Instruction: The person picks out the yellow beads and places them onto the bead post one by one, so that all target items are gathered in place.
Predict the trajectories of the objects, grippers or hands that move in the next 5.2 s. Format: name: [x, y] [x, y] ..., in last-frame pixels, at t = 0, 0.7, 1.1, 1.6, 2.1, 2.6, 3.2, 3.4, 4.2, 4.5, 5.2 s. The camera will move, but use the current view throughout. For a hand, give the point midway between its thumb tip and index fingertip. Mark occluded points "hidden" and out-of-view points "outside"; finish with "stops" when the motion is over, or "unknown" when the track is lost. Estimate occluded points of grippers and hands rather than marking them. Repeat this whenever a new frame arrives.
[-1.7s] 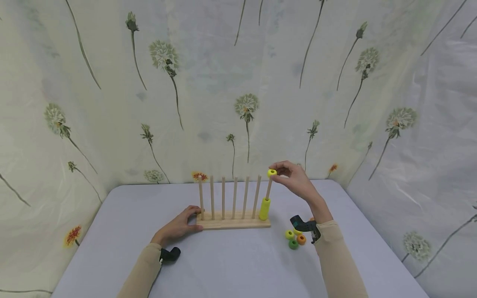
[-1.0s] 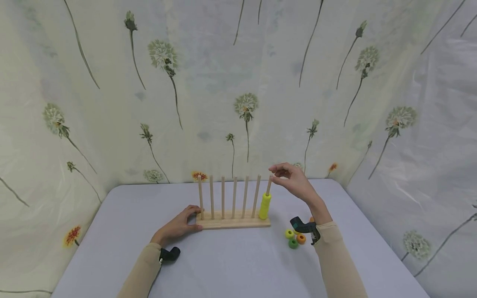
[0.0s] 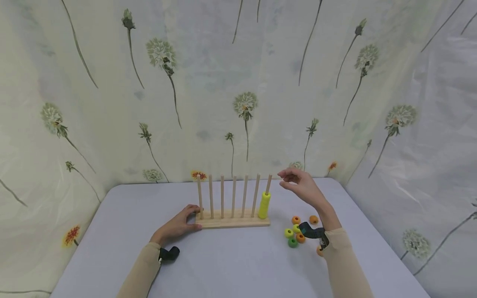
right hand: [286, 178] [299, 195] [304, 204] [307, 216] [305, 221] [303, 223] [303, 224] [303, 224] [303, 224] [303, 223] [306, 217]

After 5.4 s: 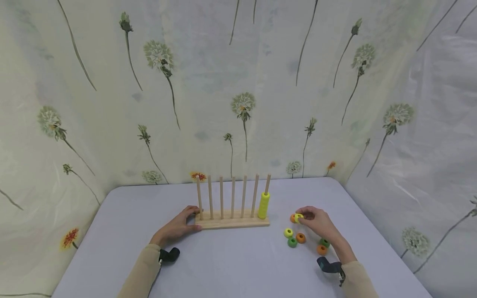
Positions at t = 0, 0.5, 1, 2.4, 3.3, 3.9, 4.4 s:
yellow bead: [299, 217] [296, 209] [291, 197] [276, 170] [270, 171] [269, 173] [268, 181]
right hand: [304, 214] [301, 206] [296, 194] [282, 168] [276, 170] stops

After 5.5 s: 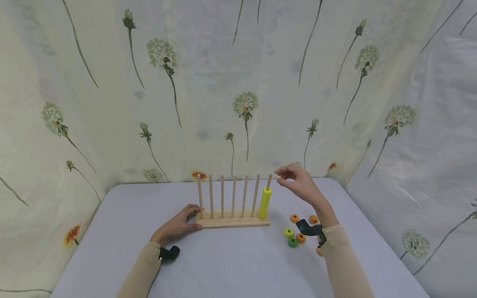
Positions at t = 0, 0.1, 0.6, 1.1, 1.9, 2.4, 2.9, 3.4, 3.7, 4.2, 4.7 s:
yellow bead: [288, 233] [288, 233] [288, 233] [288, 233] [288, 233] [288, 232] [288, 232] [288, 232] [288, 231] [289, 229] [291, 223]
right hand: [284, 176] [286, 177] [291, 190] [293, 205] [295, 221] [294, 226] [294, 227] [294, 227] [293, 227] [294, 225] [296, 219]

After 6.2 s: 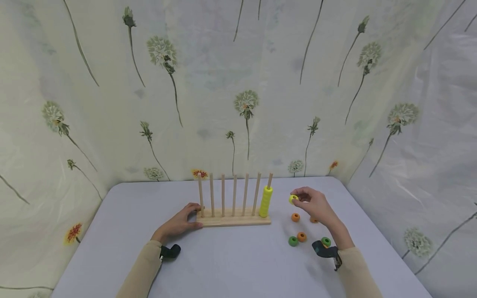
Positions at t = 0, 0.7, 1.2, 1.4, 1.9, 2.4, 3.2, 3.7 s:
yellow bead: [293, 199] [289, 184] [285, 177] [282, 174] [277, 170] [273, 169] [271, 171] [269, 186]
right hand: [299, 196] [295, 182] [290, 176] [287, 173] [283, 169] [279, 168] stops

